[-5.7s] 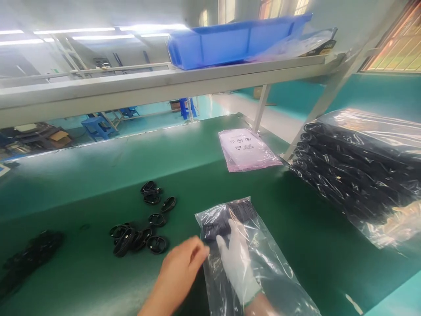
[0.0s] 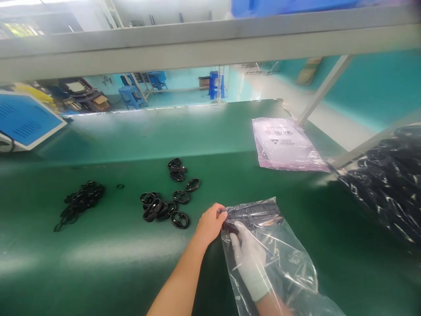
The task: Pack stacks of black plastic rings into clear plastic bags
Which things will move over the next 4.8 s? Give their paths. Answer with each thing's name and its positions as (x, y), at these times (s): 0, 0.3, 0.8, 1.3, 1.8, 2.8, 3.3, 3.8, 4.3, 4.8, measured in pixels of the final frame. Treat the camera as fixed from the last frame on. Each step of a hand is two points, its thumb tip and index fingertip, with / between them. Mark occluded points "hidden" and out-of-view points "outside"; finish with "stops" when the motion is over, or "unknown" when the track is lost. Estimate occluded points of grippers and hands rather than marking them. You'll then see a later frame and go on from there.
row of black plastic rings: (250, 215) (249, 216) (249, 214) (249, 213) (247, 212) (245, 213) (248, 214) (246, 212) (241, 214) (241, 215)
left hand: (225, 213)/(226, 210) (224, 213)/(226, 210) (224, 212)/(226, 206) (222, 215)/(225, 211) (221, 214)/(223, 209) (230, 210)/(228, 210) (231, 206)/(235, 206) (237, 199)/(237, 205) (234, 203)/(236, 205) (234, 206)/(238, 205)
right hand: (237, 234)/(236, 224) (231, 233)/(236, 226) (233, 234)/(234, 226) (228, 234)/(224, 221) (230, 236)/(222, 221) (231, 243)/(230, 229) (232, 244)/(232, 226) (235, 240)/(244, 221) stops

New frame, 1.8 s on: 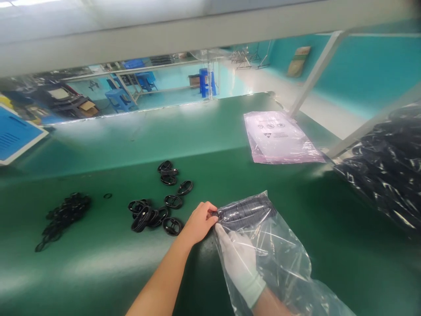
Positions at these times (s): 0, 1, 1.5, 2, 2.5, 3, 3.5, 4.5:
row of black plastic rings: (243, 212) (241, 214) (243, 215) (242, 213) (237, 216) stops
left hand: (216, 218)/(218, 212) (225, 212)/(223, 212) (225, 209)/(230, 207) (232, 201)/(232, 206) (228, 205)/(231, 207) (228, 208)/(233, 206) (227, 206)/(231, 203) (224, 202)/(228, 199)
right hand: (227, 240)/(218, 225) (228, 248)/(226, 233) (230, 248)/(228, 230) (232, 245)/(240, 223) (234, 244)/(239, 224) (235, 244)/(239, 222) (228, 244)/(235, 221) (231, 244)/(236, 232)

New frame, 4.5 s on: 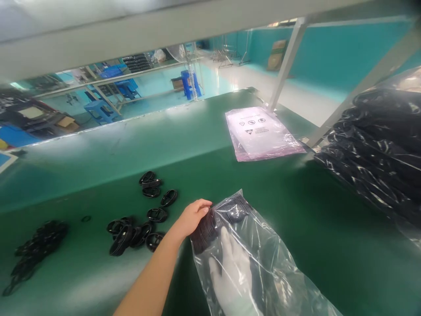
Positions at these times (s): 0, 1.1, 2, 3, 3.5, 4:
left hand: (208, 209)/(213, 205) (219, 210)/(221, 208) (220, 212)/(220, 208) (217, 213)/(219, 207) stops
right hand: (218, 254)/(223, 240) (221, 250)/(226, 222) (221, 250)/(223, 220) (223, 251)/(225, 222) (216, 244)/(224, 216) (217, 243)/(221, 226)

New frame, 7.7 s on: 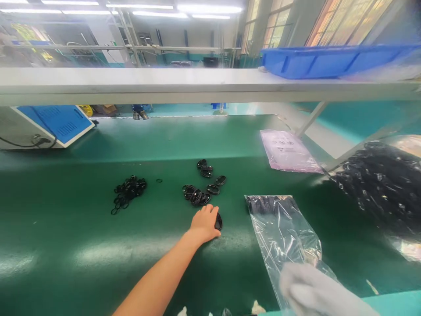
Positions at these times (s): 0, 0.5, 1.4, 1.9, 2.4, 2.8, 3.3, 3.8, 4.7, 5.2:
stack of black plastic rings: (216, 223) (218, 231) (219, 232) (219, 232) (220, 233) (217, 233) (215, 232) (216, 232) stops
black oval plastic ring: hidden hidden (203, 199) (203, 199) (204, 201) (203, 201) (203, 201) (203, 201) (211, 215) (209, 217)
left hand: (218, 232)/(220, 212) (219, 252)/(221, 223) (217, 241)/(214, 241) (216, 243)/(215, 235) (199, 209)/(200, 209) (214, 235)/(211, 237) (213, 245)/(211, 229) (206, 221)/(208, 213) (210, 212)/(213, 214) (203, 220)/(209, 209)
right hand: (290, 291)/(292, 304) (222, 239)/(219, 226) (219, 233)/(223, 221) (218, 232)/(222, 224) (219, 232)/(222, 224) (219, 233)/(222, 223) (214, 230)/(222, 225) (215, 233)/(222, 225) stops

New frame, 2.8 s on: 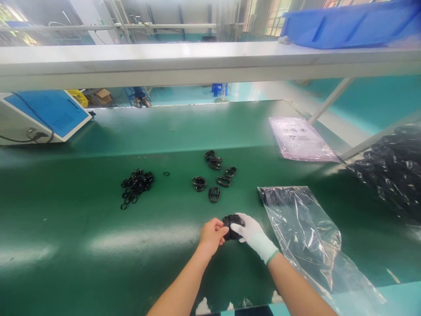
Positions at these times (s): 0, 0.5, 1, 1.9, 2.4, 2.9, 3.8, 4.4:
black oval plastic ring: (214, 194) (214, 194) (214, 194) (223, 208) (221, 210) (220, 225) hidden hidden
left hand: (228, 229)/(225, 230) (228, 238)/(224, 222) (219, 215)/(220, 206) (222, 206)/(225, 207) (216, 213)/(221, 202) (222, 237)/(220, 229) (222, 245)/(222, 217) (205, 187)/(198, 180)
right hand: (233, 226)/(235, 216) (228, 223)/(234, 217) (229, 226)/(235, 218) (228, 227)/(235, 215) (228, 227)/(234, 216) (229, 227)/(235, 216) (228, 223)/(234, 220) (224, 231)/(238, 216)

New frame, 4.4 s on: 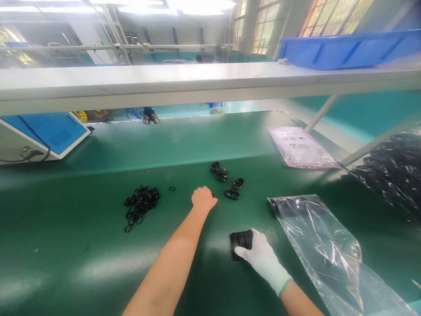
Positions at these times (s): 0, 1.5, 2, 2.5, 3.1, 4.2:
clear plastic bag: (326, 249) (326, 249) (326, 249) (326, 249) (326, 249) (324, 237)
stack of black plastic rings: (241, 243) (240, 245) (240, 245) (237, 244) (235, 238) outside
black oval plastic ring: (209, 195) (228, 248) hidden hidden hidden hidden
left hand: (216, 201)/(207, 194) (235, 271)/(230, 234) (233, 268)/(230, 233) (232, 265)/(229, 233) (224, 254)/(227, 231) (381, 310)/(381, 312)
right hand: (241, 249)/(252, 231) (238, 251)/(252, 229) (241, 248)/(252, 230) (234, 250)/(258, 232) (228, 247)/(254, 229) outside

